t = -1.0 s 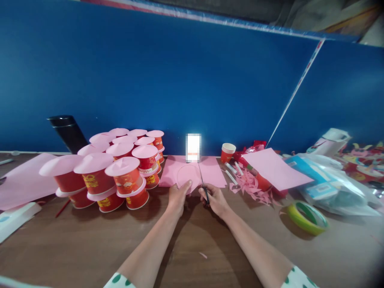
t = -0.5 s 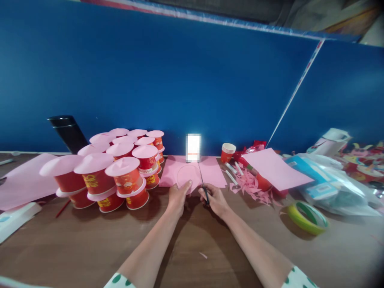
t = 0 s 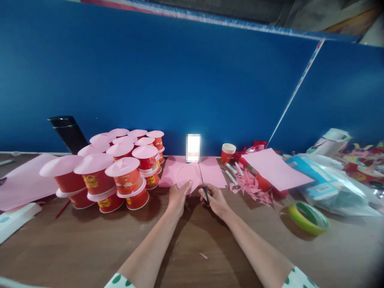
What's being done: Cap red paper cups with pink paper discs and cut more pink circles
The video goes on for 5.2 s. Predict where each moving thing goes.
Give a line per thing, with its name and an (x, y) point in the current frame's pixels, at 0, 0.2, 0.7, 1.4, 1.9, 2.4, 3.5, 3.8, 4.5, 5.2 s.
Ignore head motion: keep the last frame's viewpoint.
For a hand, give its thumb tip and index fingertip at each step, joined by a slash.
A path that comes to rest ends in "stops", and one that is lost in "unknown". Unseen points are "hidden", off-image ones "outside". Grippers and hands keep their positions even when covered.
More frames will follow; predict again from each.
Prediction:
pink paper piece with traced circle: (189, 178) (189, 178) (189, 178) (189, 178) (189, 178) (190, 178) (193, 177) (196, 178) (198, 178) (192, 176)
black-handled scissors: (205, 188) (204, 188) (204, 188) (204, 188) (204, 188) (205, 188) (213, 182) stops
left hand: (192, 180)/(189, 181) (192, 180)/(189, 182) (192, 180)/(190, 182) (192, 180)/(190, 182) (192, 180)/(190, 182) (192, 180)/(190, 182) (196, 184)/(192, 182) (198, 184)/(193, 183) (200, 185)/(199, 188) (196, 182)/(193, 184)
right hand: (199, 191)/(198, 189) (199, 191)/(198, 188) (199, 191)/(198, 189) (199, 191)/(198, 189) (199, 191)/(198, 189) (199, 191)/(198, 189) (206, 185)/(211, 173) (207, 183)/(211, 175) (206, 185)/(215, 172) (206, 183)/(209, 176)

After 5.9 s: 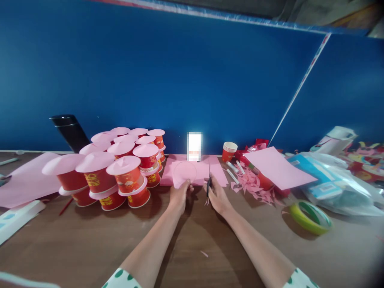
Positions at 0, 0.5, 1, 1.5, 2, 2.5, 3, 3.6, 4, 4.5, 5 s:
right hand: (205, 185)/(206, 173) (203, 186)/(203, 177) (199, 190)/(198, 187) stops

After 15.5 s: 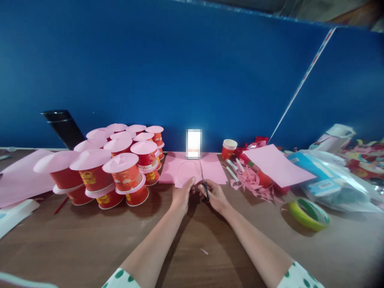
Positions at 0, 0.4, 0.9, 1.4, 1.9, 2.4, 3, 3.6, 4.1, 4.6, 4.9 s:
right hand: (200, 187)/(198, 186) (199, 187)/(198, 186) (199, 187)/(198, 186) (199, 188)/(197, 186) (199, 188)/(197, 187) (199, 187)/(197, 186) (199, 187)/(197, 186) (199, 188)/(198, 188) (199, 188)/(197, 187) (201, 185)/(199, 183) (204, 183)/(210, 183)

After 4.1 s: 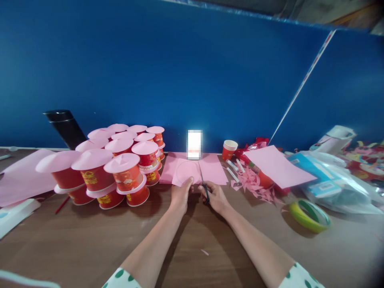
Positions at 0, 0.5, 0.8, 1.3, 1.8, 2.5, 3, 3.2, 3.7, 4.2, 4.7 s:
black-handled scissors: (203, 183) (206, 182) (210, 183) (211, 180) (212, 180) (210, 178) (208, 181) (206, 181) stops
right hand: (199, 188)/(197, 187) (201, 185)/(200, 183) (205, 184)/(211, 184) (207, 181)/(212, 184) (207, 180)/(214, 186) (206, 180)/(210, 174) (202, 184)/(204, 180) (202, 186)/(201, 182) (201, 187)/(198, 184) stops

